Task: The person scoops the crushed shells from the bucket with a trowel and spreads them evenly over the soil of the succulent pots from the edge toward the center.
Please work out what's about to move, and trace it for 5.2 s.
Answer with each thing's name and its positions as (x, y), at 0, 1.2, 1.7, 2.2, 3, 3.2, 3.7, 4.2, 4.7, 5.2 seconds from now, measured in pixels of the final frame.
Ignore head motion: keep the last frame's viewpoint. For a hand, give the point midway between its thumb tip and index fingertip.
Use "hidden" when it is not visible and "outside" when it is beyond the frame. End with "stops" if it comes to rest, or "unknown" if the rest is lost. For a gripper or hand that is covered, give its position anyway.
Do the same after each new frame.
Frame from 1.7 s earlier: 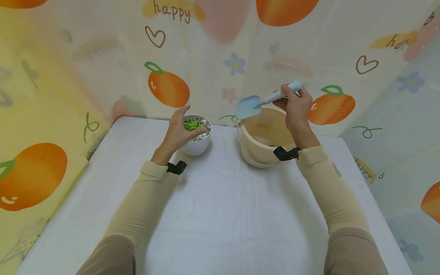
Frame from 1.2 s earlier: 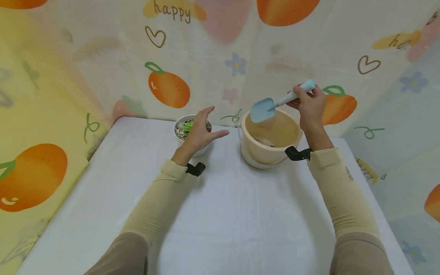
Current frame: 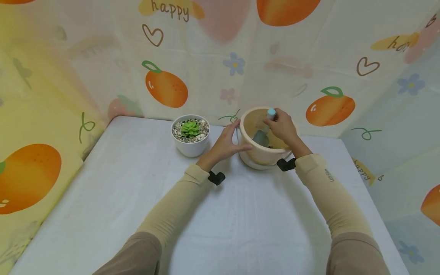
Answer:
light blue trowel: (266, 128) (263, 128) (267, 127) (273, 124) (281, 120) (282, 120) (281, 119) (278, 116) (272, 114) (263, 113)
left hand: (242, 132) (242, 132) (242, 132) (242, 132) (242, 132) (241, 132) (241, 131) (236, 129) (228, 127) (216, 126)
right hand: (262, 119) (258, 119) (269, 113) (283, 110) (294, 107) (296, 107) (296, 107) (294, 104) (289, 101) (279, 100)

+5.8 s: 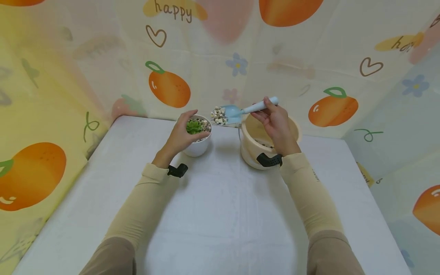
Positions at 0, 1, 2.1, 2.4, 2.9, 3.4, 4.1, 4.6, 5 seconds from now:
light blue trowel: (244, 111) (216, 114) (211, 115) (210, 115) (209, 116) (208, 117) (205, 115) stops
left hand: (200, 122) (179, 126) (181, 131) stops
right hand: (261, 99) (230, 101) (221, 102) (219, 104) (219, 106) (217, 106) (212, 104) (210, 103) (208, 105)

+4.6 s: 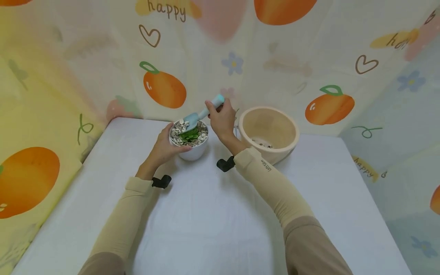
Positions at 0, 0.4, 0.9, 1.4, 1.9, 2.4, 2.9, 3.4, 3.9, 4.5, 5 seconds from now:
light blue trowel: (201, 115) (200, 116) (197, 116) (196, 117) (195, 116) (194, 117) (200, 114) (215, 111) (225, 112) (241, 109) (255, 109)
right hand: (206, 103) (203, 105) (200, 104) (197, 106) (196, 107) (192, 108) (197, 104) (216, 95) (229, 97) (248, 96) (266, 97)

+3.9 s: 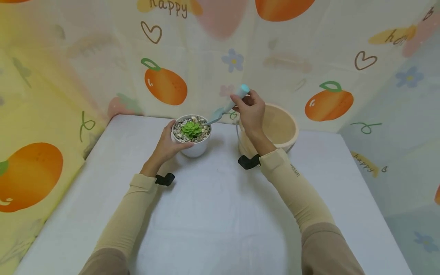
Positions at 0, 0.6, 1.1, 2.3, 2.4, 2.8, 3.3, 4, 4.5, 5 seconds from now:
light blue trowel: (226, 108) (242, 106) (255, 106) (287, 106) (287, 107) (281, 112) (269, 119) (263, 125) (266, 128) (270, 130)
right hand: (230, 93) (249, 92) (267, 93) (297, 92) (295, 93) (287, 98) (271, 106) (263, 116) (270, 115) (281, 114)

